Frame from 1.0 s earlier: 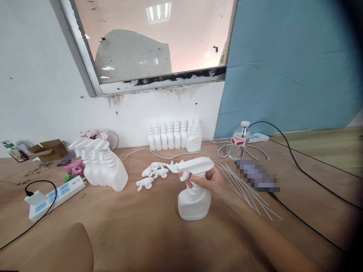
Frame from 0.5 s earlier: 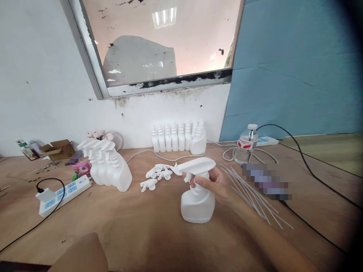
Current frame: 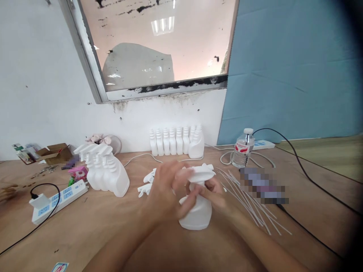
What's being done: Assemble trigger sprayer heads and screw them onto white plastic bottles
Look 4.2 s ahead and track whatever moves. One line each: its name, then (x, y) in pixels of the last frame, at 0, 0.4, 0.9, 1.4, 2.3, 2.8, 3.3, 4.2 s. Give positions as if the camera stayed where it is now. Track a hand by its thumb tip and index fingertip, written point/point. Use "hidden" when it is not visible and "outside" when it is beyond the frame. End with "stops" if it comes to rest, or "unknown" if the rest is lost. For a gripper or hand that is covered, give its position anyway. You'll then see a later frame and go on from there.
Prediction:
white spray bottle with trigger head: (196, 202) (195, 200) (193, 200) (193, 202) (194, 203) (197, 203) (193, 204) (117, 170)
left hand: (193, 188)/(192, 171) (200, 176)/(204, 165) (193, 172)/(198, 169) (193, 174)/(197, 171) (194, 176)/(200, 170) (169, 175)/(172, 159) (186, 200)/(186, 160) (120, 146)/(112, 147)
right hand: (194, 185)/(189, 179) (193, 183)/(188, 182) (195, 183)/(191, 179) (195, 184)/(191, 184) (198, 184)/(194, 186) (190, 192)/(186, 181) (186, 190)/(180, 183) (185, 190)/(183, 186)

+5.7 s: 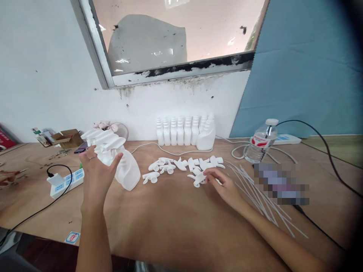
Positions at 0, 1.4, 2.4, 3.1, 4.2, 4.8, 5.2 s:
white spray bottle with trigger head: hidden (127, 158) (135, 162) (131, 163) (128, 159) (133, 158) (135, 163)
right hand: (209, 175)/(205, 175) (223, 181)/(216, 178) (213, 185)/(205, 182) (214, 184)/(206, 182) (215, 184)/(208, 185) (222, 184)/(213, 182) (221, 185)/(213, 183)

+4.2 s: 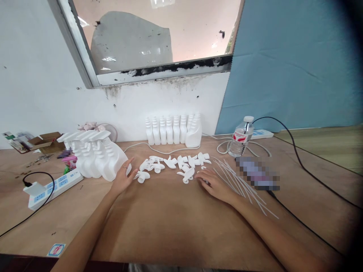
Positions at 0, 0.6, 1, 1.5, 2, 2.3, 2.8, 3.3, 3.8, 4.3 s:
white spray bottle with trigger head: (116, 161) (121, 159) (123, 164) (113, 164) stops
white trigger sprayer head: (142, 176) (142, 176) (142, 176) (142, 176) (142, 176) (143, 176) (167, 190) (175, 188) (177, 189) (176, 191)
white ring gasket: hidden hidden hidden hidden (204, 180) (204, 180) (197, 183) (194, 179) (179, 187) (178, 189)
left hand: (137, 169)/(134, 159) (138, 178)/(140, 170) (134, 163)/(126, 155) (115, 160)/(107, 157) (116, 161)/(105, 157) (137, 177)/(139, 172) (167, 195)/(171, 188) (175, 194)/(180, 184) (178, 193)/(183, 186) (178, 199)/(176, 185)
right hand: (201, 179)/(195, 180) (207, 178)/(200, 177) (207, 179)/(200, 178) (206, 180)/(199, 180) (206, 180)/(199, 179) (207, 178)/(202, 181) (198, 184)/(194, 184) (193, 179)/(194, 180) (186, 187)/(177, 185) (183, 195)/(178, 187)

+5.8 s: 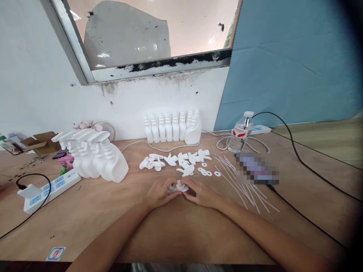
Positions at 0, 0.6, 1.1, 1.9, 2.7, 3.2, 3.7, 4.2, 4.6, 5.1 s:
white trigger sprayer head: (179, 187) (180, 189) (181, 186) (177, 177) (181, 178) (184, 184) stops
white ring gasket: (180, 186) (181, 188) (183, 185) (178, 175) (181, 176) (185, 182) stops
thin plastic dip tube: hidden hidden hidden hidden (216, 170) (205, 170) (207, 169) (211, 159) (207, 174) (207, 170)
left hand: (180, 193)/(177, 185) (180, 194)/(176, 187) (181, 191)/(179, 183) (177, 181)/(179, 174) (180, 182)/(183, 173) (185, 189)/(186, 180) (186, 189)/(187, 180) (185, 188)/(187, 180) (186, 189)/(188, 174) (186, 189)/(186, 181)
right hand: (186, 192)/(181, 188) (188, 193)/(180, 189) (203, 168)/(197, 164) (213, 164)/(208, 157) (197, 166)/(194, 171) (188, 178)/(183, 182) (186, 176)/(186, 184) (187, 176)/(186, 180) (187, 179)/(184, 184) (187, 178)/(186, 184)

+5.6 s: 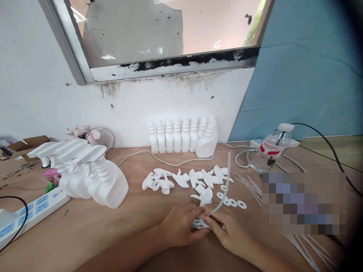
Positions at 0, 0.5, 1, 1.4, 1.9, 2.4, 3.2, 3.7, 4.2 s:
white trigger sprayer head: (202, 222) (205, 221) (204, 220) (213, 205) (279, 188) (283, 187) (271, 192) (263, 196) (260, 143)
white ring gasket: (206, 220) (207, 220) (206, 219) (213, 203) hidden hidden hidden hidden hidden
thin plastic dip tube: (226, 190) (239, 192) (234, 193) (176, 176) (243, 155) (251, 161) (238, 175) (217, 167) (229, 151)
white plastic bottle: (206, 141) (206, 141) (206, 141) (206, 141) (210, 143) (191, 148) (156, 145) (158, 146) (186, 168)
left hand: (207, 233)/(205, 218) (207, 232)/(208, 215) (208, 232)/(208, 216) (216, 215)/(210, 196) (216, 141)/(208, 129) (191, 152)/(194, 144) (165, 152)/(173, 148) (166, 154)/(175, 149) (194, 176)/(193, 164)
right hand: (202, 215)/(208, 228) (210, 213)/(210, 220) (207, 215)/(204, 219) (222, 202)/(218, 199) (275, 170)/(265, 168) (276, 171)/(271, 171) (263, 174)/(260, 176) (254, 178)/(250, 178) (288, 148)/(256, 138)

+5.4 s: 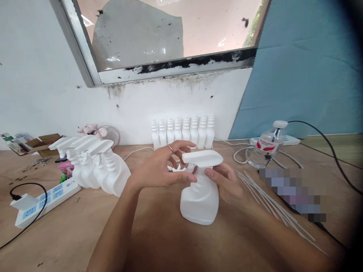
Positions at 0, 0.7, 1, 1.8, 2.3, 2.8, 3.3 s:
white trigger sprayer head: (202, 159) (203, 169) (203, 169) (203, 170) stops
white plastic bottle: (200, 198) (197, 199) (198, 200) (203, 202) (211, 202) (214, 206) (216, 208)
left hand: (198, 180)/(196, 150) (210, 169)/(214, 164) (209, 169)/(213, 164) (210, 172)/(213, 166) (211, 172)/(214, 165) (212, 173)/(214, 167) (213, 175)/(214, 170)
right hand: (205, 171)/(197, 164) (211, 180)/(195, 185) (205, 183)/(194, 184) (203, 185)/(194, 189) (211, 182)/(195, 185) (208, 183)/(196, 177) (206, 186)/(196, 176)

